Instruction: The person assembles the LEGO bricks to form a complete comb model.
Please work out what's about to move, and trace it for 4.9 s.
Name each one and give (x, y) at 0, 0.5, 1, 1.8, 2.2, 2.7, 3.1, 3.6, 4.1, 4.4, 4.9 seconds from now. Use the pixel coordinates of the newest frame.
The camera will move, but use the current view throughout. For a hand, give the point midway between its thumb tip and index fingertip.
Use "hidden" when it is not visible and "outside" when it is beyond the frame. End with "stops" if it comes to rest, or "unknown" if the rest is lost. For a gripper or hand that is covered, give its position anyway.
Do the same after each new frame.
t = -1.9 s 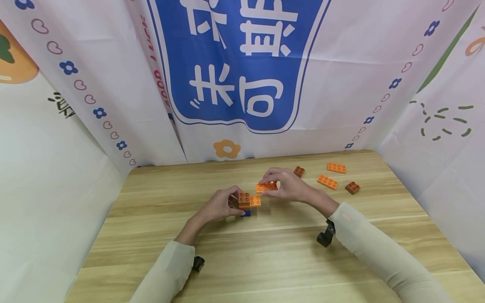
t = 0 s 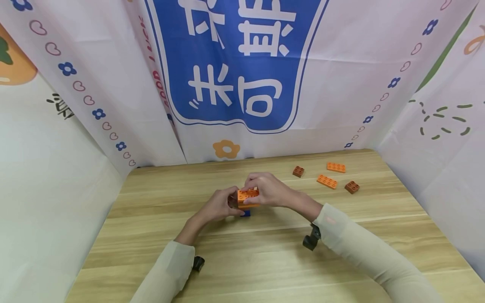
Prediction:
right hand: (236, 197) (237, 198) (237, 197) (237, 198) (238, 197) (251, 192) (263, 185) (277, 181) (287, 176) (290, 174) (290, 173)

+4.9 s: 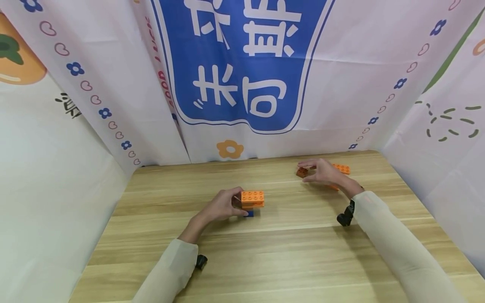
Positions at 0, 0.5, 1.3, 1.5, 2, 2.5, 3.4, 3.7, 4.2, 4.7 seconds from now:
brown 2x2 LEGO brick: (302, 173) (302, 174) (300, 181) (299, 182) (298, 184) (295, 183) (284, 184) (277, 185) (267, 187) (257, 190)
right hand: (294, 173) (292, 176) (293, 181) (292, 182) (289, 184) (286, 184) (275, 186) (268, 187) (258, 190) (248, 191)

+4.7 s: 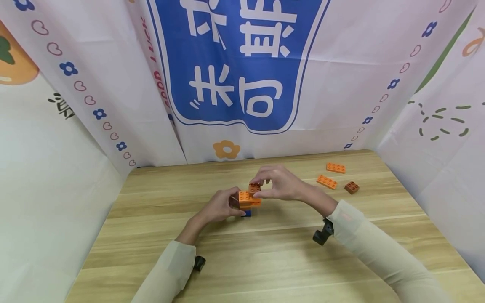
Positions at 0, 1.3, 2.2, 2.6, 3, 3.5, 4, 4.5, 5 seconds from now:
brown 2x2 LEGO brick: (255, 189) (244, 193) stops
right hand: (245, 191) (236, 194) (235, 194) (235, 195) (236, 195) (248, 190) (265, 187) (282, 189) (297, 188)

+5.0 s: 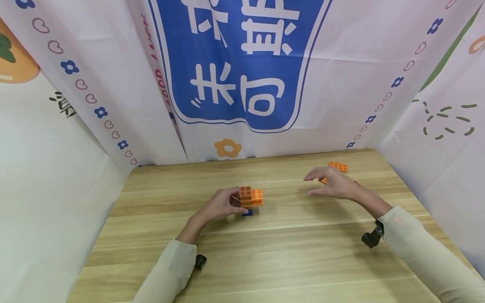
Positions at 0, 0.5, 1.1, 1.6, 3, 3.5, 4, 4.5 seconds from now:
orange 2x4 LEGO plate: (324, 180) (324, 180) (328, 180) (329, 181) (319, 185) (309, 186) (297, 186) (286, 189)
right hand: (299, 188) (311, 186) (318, 183) (319, 182) (310, 186) (299, 186) (287, 189) (277, 191)

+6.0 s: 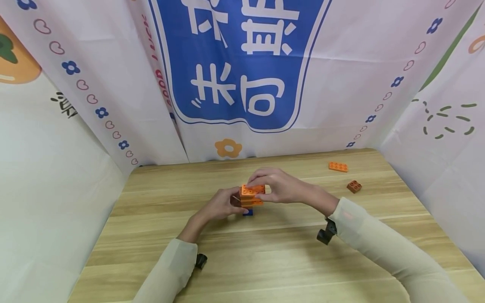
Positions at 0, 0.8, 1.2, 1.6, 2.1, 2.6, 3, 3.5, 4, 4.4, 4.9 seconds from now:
right hand: (245, 193) (240, 192) (240, 192) (240, 192) (240, 192) (242, 192) (252, 192) (269, 193) (286, 196) (300, 196) (316, 193)

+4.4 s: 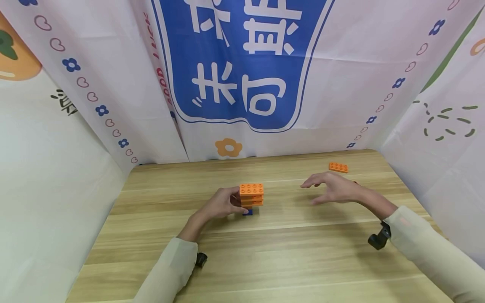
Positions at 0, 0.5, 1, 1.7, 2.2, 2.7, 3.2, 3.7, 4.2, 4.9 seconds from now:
brown 2x2 LEGO brick: (354, 187) (354, 187) (354, 187) (354, 187) (354, 187) (353, 187) (350, 188) (342, 188) (333, 190) (322, 191)
right hand: (300, 196) (317, 194) (331, 192) (342, 189) (344, 189) (344, 189) (341, 188) (332, 190) (323, 192) (311, 193)

